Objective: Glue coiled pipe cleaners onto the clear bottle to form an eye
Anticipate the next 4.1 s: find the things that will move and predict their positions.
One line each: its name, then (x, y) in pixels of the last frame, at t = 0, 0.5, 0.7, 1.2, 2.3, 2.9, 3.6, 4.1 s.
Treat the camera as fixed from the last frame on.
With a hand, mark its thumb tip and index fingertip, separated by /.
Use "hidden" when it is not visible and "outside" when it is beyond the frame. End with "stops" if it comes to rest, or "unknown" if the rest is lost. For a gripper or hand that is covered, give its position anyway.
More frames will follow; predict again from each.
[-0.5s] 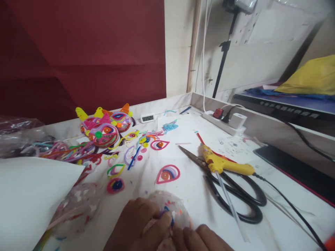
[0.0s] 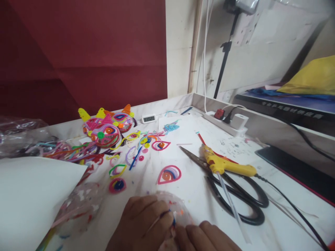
clear plastic bottle with purple eye center: (172, 218) (169, 232) (170, 237) (169, 235) (170, 233) (167, 237) (167, 240) (168, 236)
blue pipe cleaner: (172, 219) (178, 230) (178, 232) (178, 230) (179, 230) (180, 235) (175, 236) (175, 234)
left hand: (168, 226)/(172, 219) (164, 223)/(163, 213) (162, 222)/(163, 214) (162, 221)/(164, 213) (163, 222)/(164, 217) (168, 221)/(167, 215) (165, 220)/(167, 217) (165, 222)/(166, 216)

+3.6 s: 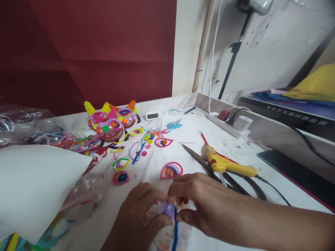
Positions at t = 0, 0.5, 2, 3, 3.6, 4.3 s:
blue pipe cleaner: (176, 225) (177, 224) (177, 222) (169, 229) (167, 228) (171, 219)
left hand: (167, 211)/(169, 209) (166, 213)/(167, 208) (168, 212)/(170, 204) (171, 215)/(170, 206) (172, 217)/(171, 207) (160, 222)/(173, 207)
right hand: (182, 216)/(174, 211) (180, 214)/(173, 215) (180, 215)/(173, 203) (183, 222)/(181, 223) (183, 220)/(181, 224) (187, 224)/(176, 223)

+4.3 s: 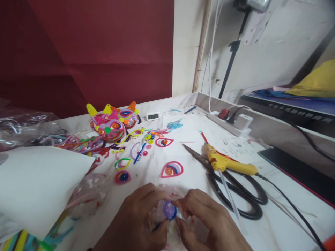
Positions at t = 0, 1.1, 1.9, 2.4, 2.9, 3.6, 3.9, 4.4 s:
clear plastic bottle with purple eye center: (171, 223) (167, 216) (167, 216) (166, 215) (168, 215) (167, 222) stops
blue pipe cleaner: (172, 216) (171, 206) (170, 205) hidden hidden (172, 213) stops
left hand: (161, 219)/(174, 205) (164, 211)/(170, 207) (168, 216)/(169, 209) (165, 218)/(165, 201) (165, 218)/(162, 209) (161, 217)/(164, 209) (161, 216)/(164, 210) (158, 216)/(163, 211)

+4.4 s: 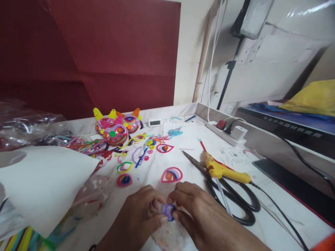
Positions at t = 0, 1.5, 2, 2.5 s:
left hand: (159, 218)/(164, 212) (164, 212)/(166, 209) (169, 211)/(172, 207) (165, 214)/(161, 210)
right hand: (179, 208)/(171, 214) (200, 234)/(190, 234) unknown

